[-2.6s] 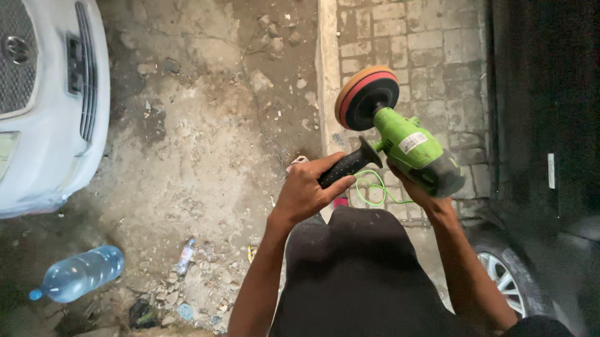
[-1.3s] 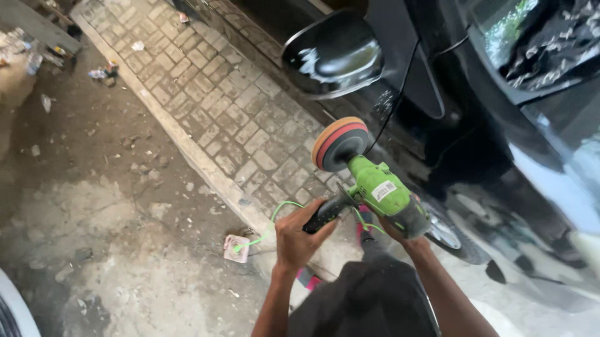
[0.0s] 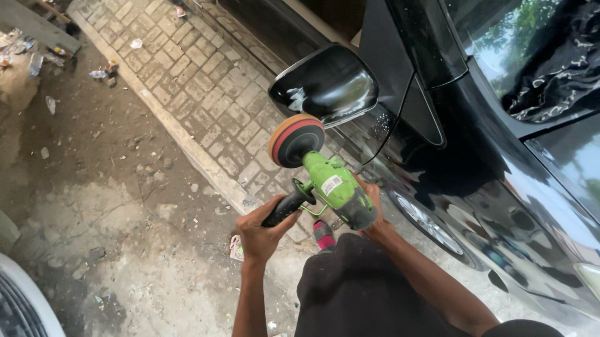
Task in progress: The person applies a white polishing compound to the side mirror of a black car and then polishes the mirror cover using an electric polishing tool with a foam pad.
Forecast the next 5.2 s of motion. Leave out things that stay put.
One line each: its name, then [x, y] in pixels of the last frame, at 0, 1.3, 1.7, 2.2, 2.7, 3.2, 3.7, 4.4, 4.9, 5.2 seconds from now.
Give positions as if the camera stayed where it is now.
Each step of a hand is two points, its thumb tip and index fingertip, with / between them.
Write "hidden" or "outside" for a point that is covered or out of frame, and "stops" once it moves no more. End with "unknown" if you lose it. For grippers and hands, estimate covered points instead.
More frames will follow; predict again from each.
green electric polisher with foam pad: [324, 175] [385, 157] [379, 159] [406, 150] [409, 145] [411, 134] [376, 145] [322, 168] [336, 170] [351, 164]
left hand: [297, 211]/[285, 195] [357, 189]/[345, 168] [359, 190]/[346, 171] [396, 179]/[380, 161] [398, 180]/[383, 165] [393, 169]/[377, 152] [345, 180]/[333, 162] [303, 204]/[287, 186] [316, 203]/[302, 186] [328, 199]/[316, 185]
right hand: [337, 197]/[343, 175] [377, 187]/[380, 172] [377, 190]/[377, 175] [399, 181]/[400, 167] [405, 178]/[402, 166] [407, 165]/[405, 155] [371, 173]/[377, 164] [338, 189]/[338, 174] [353, 189]/[359, 189] [367, 182]/[371, 180]

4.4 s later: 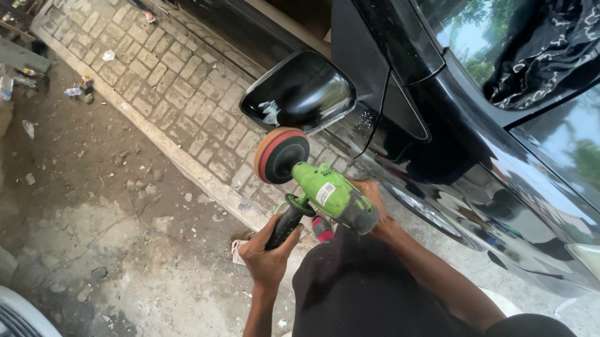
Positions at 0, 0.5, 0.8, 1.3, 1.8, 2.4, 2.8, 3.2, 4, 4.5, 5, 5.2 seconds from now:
green electric polisher with foam pad: [316, 183] [330, 182] [345, 175] [375, 160] [389, 151] [379, 159] [317, 182] [320, 184] [271, 195] [246, 189] [241, 186] [251, 190]
left hand: [299, 226]/[281, 210] [313, 222]/[297, 206] [325, 217]/[311, 203] [356, 200]/[342, 186] [377, 187]/[361, 172] [361, 195]/[344, 177] [297, 220]/[281, 206] [289, 221]/[275, 205] [247, 223]/[239, 206] [230, 214]/[225, 197] [229, 211]/[224, 195] [238, 216]/[231, 200]
right hand: [334, 201]/[333, 184] [350, 197]/[356, 196] [364, 191]/[368, 188] [392, 177]/[397, 172] [379, 175]/[381, 162] [373, 184]/[371, 166] [332, 202]/[331, 186] [329, 210]/[335, 198] [285, 220]/[292, 194] [259, 219]/[262, 191] [253, 217]/[258, 186] [266, 216]/[267, 190]

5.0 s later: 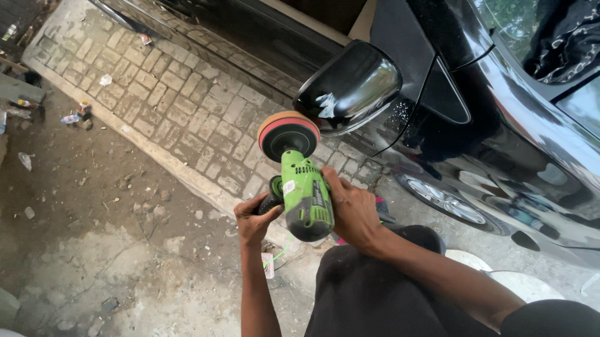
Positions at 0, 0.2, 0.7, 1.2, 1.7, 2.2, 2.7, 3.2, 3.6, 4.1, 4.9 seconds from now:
green electric polisher with foam pad: [298, 177] [311, 179] [345, 181] [373, 178] [383, 174] [410, 160] [369, 170] [424, 151] [441, 139] [393, 158] [369, 162]
left hand: [282, 206]/[274, 191] [293, 210]/[284, 195] [326, 212]/[314, 197] [353, 210]/[340, 197] [362, 207]/[345, 191] [389, 198]/[371, 183] [355, 211]/[336, 198] [412, 194]/[391, 180] [426, 184]/[402, 169] [361, 192]/[344, 176] [339, 194]/[326, 178]
right hand: [321, 205]/[326, 171] [335, 202]/[337, 173] [372, 199]/[369, 171] [393, 200]/[394, 171] [398, 192]/[401, 173] [406, 185]/[410, 159] [386, 192]/[384, 161] [423, 180]/[421, 168] [437, 169]/[433, 153] [398, 192]/[403, 169] [386, 188]/[391, 157]

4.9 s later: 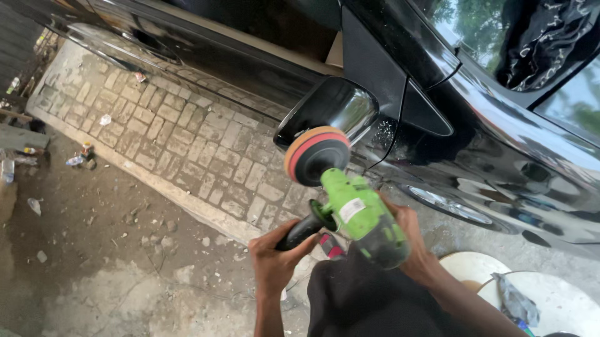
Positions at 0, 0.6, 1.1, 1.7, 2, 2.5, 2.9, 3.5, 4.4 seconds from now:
green electric polisher with foam pad: [346, 198] [322, 203] [289, 204] [293, 205] [280, 207] [302, 208] [355, 152] [334, 130] [375, 149]
left hand: [315, 236]/[302, 219] [292, 241]/[281, 223] [269, 240]/[259, 221] [271, 241]/[261, 223] [261, 245]/[253, 229] [282, 256]/[277, 245] [317, 220]/[311, 236] [301, 202]/[301, 225] [348, 218]/[340, 227]
right hand: [367, 220]/[370, 188] [341, 242]/[350, 195] [312, 242]/[322, 211] [312, 240]/[324, 203] [315, 251]/[312, 204] [335, 257]/[337, 207] [383, 192]/[384, 176] [361, 172]/[363, 158] [401, 188]/[400, 170]

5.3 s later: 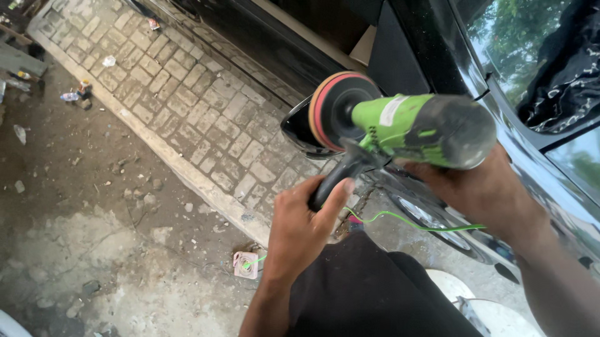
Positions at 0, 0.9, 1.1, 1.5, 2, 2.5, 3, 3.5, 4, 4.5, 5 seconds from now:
green electric polisher with foam pad: [389, 122] [404, 132] [393, 145] [372, 171] [418, 141] [434, 141] [427, 142] [436, 143] [462, 140] [390, 188] [445, 154]
left hand: [351, 183]/[337, 197] [364, 184]/[350, 185] [353, 194]/[340, 189] [340, 219]/[328, 212] [385, 189]/[368, 187] [408, 184]/[386, 181] [395, 187]/[376, 185] [407, 190]/[386, 183] [445, 192]/[420, 190] [382, 236]/[365, 231] [420, 208]/[393, 203]
right hand: [404, 167]/[404, 140] [408, 172]/[410, 146] [411, 193]/[407, 173] [401, 216]/[401, 208] [423, 189]/[423, 165] [433, 178]/[432, 161] [426, 180]/[423, 163] [436, 179]/[437, 160] [469, 174]/[456, 166] [421, 212]/[419, 186] [445, 184]/[443, 173]

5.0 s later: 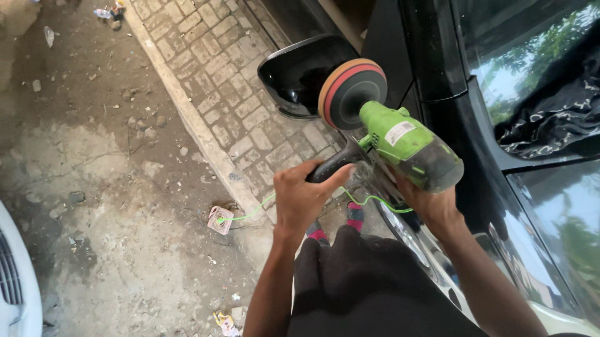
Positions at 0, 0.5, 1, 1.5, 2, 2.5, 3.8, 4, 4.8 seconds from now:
green electric polisher with foam pad: [390, 129] [330, 150] [401, 137] [431, 130] [434, 124] [430, 128] [317, 165] [295, 160] [256, 141]
left hand: [349, 169]/[331, 163] [301, 185]/[290, 178] [368, 169]/[350, 166] [409, 168]/[388, 177] [410, 165]/[389, 172] [404, 166]/[381, 168] [280, 189]/[271, 174] [265, 184]/[257, 171] [240, 165]/[239, 158]
right hand: [386, 162]/[388, 151] [350, 185]/[352, 167] [405, 177]/[398, 160] [422, 164]/[428, 148] [426, 155]/[431, 135] [417, 159]/[423, 142] [326, 194]/[334, 181] [311, 193]/[322, 169] [275, 168]/[284, 148]

